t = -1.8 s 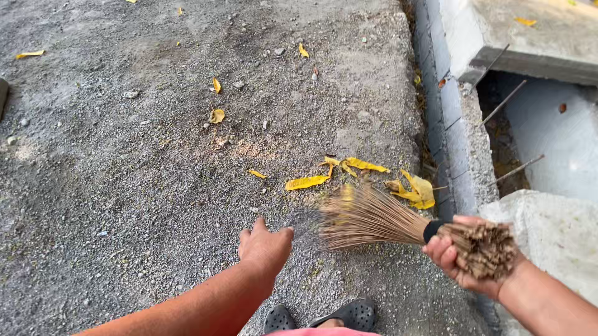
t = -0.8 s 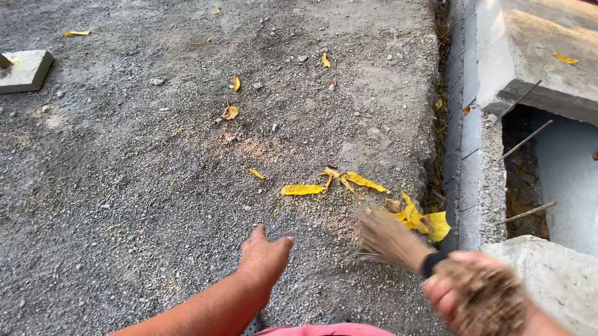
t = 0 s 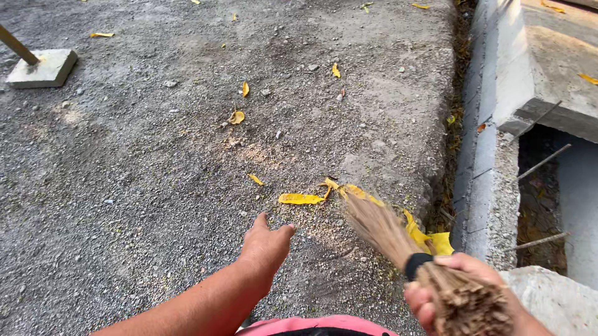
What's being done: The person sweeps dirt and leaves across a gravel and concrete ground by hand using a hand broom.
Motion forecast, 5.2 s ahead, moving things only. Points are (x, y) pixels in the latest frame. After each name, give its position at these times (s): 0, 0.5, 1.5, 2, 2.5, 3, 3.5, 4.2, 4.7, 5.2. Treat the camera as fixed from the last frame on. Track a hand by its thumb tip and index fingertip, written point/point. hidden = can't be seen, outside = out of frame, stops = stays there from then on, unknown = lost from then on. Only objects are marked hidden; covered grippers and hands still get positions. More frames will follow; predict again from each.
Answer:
stick hand broom with black band: (416, 263) (331, 203) (305, 163) (179, 115) (320, 114) (176, 81) (296, 103) (268, 76) (165, 6) (279, 37)
round yellow leaf: (236, 118) (236, 118) (236, 118) (236, 118) (236, 118) (236, 118) (226, 92) hidden hidden hidden
left hand: (289, 232)/(261, 217) (231, 195)/(212, 183) (173, 166)/(155, 162) (170, 126)/(162, 125) (178, 94)/(168, 96) (169, 87)/(165, 90) (138, 81)/(133, 86) (126, 47)/(121, 53) (132, 39)/(127, 46) (148, 22)/(140, 31)
right hand: (440, 264)/(415, 284) (357, 192)/(343, 201) (331, 158)/(315, 160) (200, 105)/(186, 117) (331, 102)/(318, 109) (196, 70)/(185, 83) (290, 100)/(286, 104) (282, 66)/(274, 76) outside/(167, 10) (292, 26)/(284, 31)

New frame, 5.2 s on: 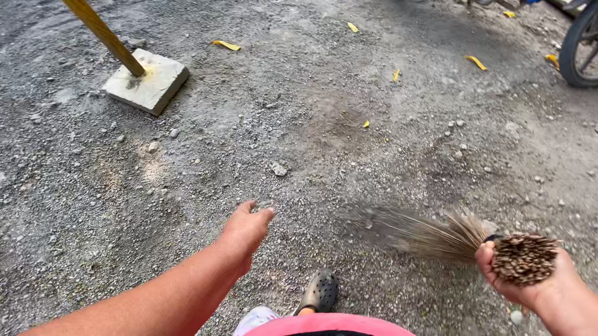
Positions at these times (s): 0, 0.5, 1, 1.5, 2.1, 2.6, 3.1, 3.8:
stick hand broom with black band: (478, 246) (328, 172) (433, 216) (278, 152) (338, 137) (351, 144) (404, 130) (392, 94)
left hand: (272, 213)/(252, 202) (300, 196)/(292, 193) (268, 173)/(264, 171) (301, 139)/(306, 165) (342, 136)/(351, 151) (363, 145)/(365, 155) (409, 132)/(420, 148) (398, 100)/(401, 114)
right hand: (518, 248)/(491, 241) (349, 162)/(334, 178) (443, 208)/(434, 210) (296, 142)/(284, 157) (335, 128)/(319, 135) (368, 133)/(355, 141) (415, 122)/(399, 131) (396, 91)/(377, 98)

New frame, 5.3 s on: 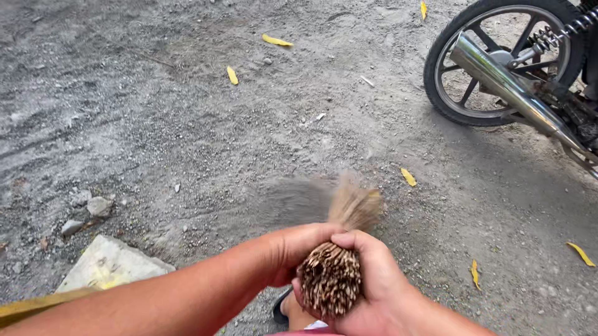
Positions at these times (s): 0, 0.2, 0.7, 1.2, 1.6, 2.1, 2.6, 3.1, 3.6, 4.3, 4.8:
stick hand broom with black band: (342, 243) (346, 216) (371, 203) (379, 135) (380, 129) (371, 92) (384, 104) (327, 71) (393, 91) (348, 66) (400, 47)
long curved yellow leaf: hidden (454, 198) (519, 126) stops
left hand: (345, 235)/(350, 256) (350, 209)/(362, 235) (383, 197)/(389, 216) (387, 130)/(393, 143) (389, 124)/(394, 140) (381, 89)/(381, 103) (388, 98)/(394, 115) (335, 68)/(337, 84) (389, 85)/(396, 108) (358, 60)/(359, 74) (411, 22)/(411, 61)
right hand: (335, 237)/(308, 252) (346, 217)/(319, 231) (390, 196)/(369, 205) (396, 129)/(374, 139) (395, 112)/(377, 122) (386, 87)/(365, 97) (395, 87)/(378, 94) (342, 64)/(325, 76) (394, 79)/(372, 90) (363, 50)/(350, 54) (417, 45)/(398, 49)

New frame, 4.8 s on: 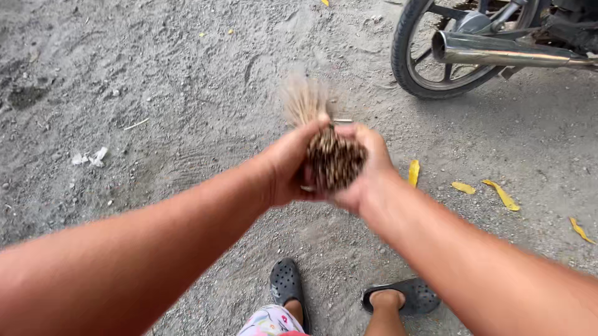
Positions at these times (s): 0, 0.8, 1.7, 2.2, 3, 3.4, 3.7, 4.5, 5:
stick hand broom with black band: (322, 140) (468, 231) outside outside outside outside outside outside outside
left hand: (324, 116)/(342, 146) (468, 208)/(456, 236) outside outside outside outside outside outside outside
right hand: (343, 132)/(320, 138) (524, 236)/(497, 244) outside outside outside outside outside outside outside

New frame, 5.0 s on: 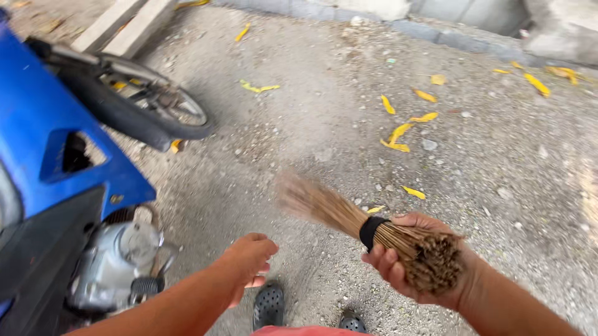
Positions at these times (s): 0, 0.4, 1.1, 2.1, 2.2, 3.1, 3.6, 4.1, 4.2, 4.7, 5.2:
stick hand broom with black band: (374, 231) (488, 224) (456, 270) (464, 219) (460, 218) (455, 197) (476, 185) (568, 287) (522, 261) (500, 201) (499, 189)
left hand: (275, 247)/(270, 242) (339, 244)/(338, 245) (371, 256)/(372, 255) (422, 219)/(420, 240) (442, 213)/(442, 245) (456, 187)/(467, 207) (468, 196)/(468, 207) (462, 205)/(451, 212) (447, 201)/(437, 211) (431, 182)/(425, 195) (483, 173)/(474, 196)
right hand: (403, 221)/(379, 247) (487, 240)/(470, 248) (473, 250)/(452, 239) (494, 227)/(459, 234) (486, 230)/(448, 238) (464, 197)/(434, 202) (507, 188)/(474, 196) (590, 283)/(571, 274) (534, 243)/(517, 243) (518, 208)/(488, 217) (518, 184)/(492, 191)

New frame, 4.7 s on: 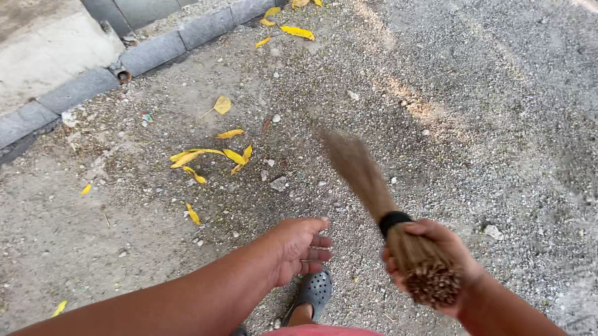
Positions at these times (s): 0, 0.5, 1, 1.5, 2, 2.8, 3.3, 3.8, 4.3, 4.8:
stick hand broom with black band: (392, 220) (388, 203) (429, 215) (336, 176) (442, 190) (449, 159) (355, 93) (246, 145) (220, 181) (216, 145)
left hand: (326, 221)/(328, 231) (368, 195)/(371, 214) (379, 197)/(377, 209) (342, 171)/(349, 192) (350, 172)/(350, 185) (370, 134)/(367, 149) (341, 111)/(340, 132) (236, 139)/(261, 139) (218, 166)/(234, 168) (215, 138)/(244, 139)
right hand: (409, 226)/(389, 239) (401, 193)/(384, 206) (433, 209)/(420, 221) (361, 169)/(342, 185) (452, 183)/(441, 194) (457, 157)/(444, 170) (361, 79)/(355, 95) (248, 130)/(252, 152) (212, 157)/(216, 173) (211, 131)/(212, 151)

